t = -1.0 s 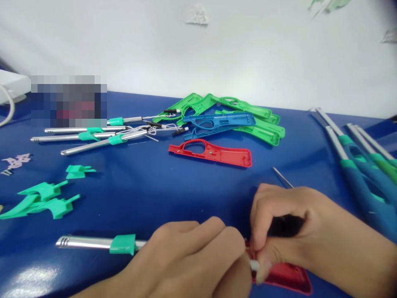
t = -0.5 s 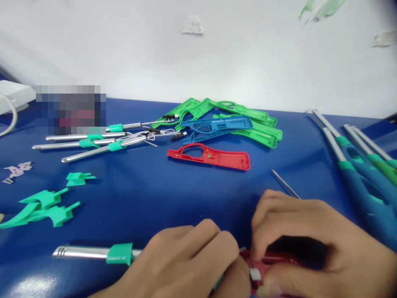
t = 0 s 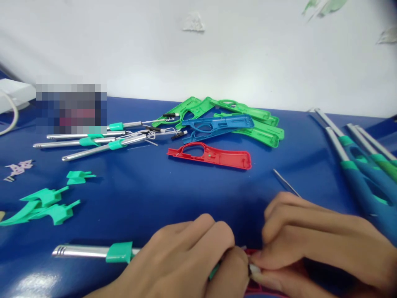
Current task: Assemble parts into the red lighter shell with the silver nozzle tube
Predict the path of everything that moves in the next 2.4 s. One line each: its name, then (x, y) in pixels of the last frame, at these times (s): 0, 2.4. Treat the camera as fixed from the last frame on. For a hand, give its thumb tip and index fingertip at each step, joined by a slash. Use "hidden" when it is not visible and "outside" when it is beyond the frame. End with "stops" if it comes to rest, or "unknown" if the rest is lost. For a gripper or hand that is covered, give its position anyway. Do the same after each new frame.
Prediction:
left hand: (229, 247)/(227, 265) (237, 260)/(230, 284)
right hand: (259, 290)/(266, 277) (256, 282)/(254, 279)

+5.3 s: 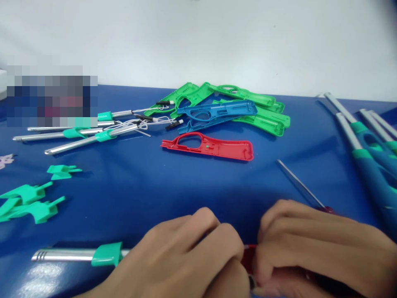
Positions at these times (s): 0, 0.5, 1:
left hand: (233, 260)/(220, 291) (241, 255)/(222, 279) unknown

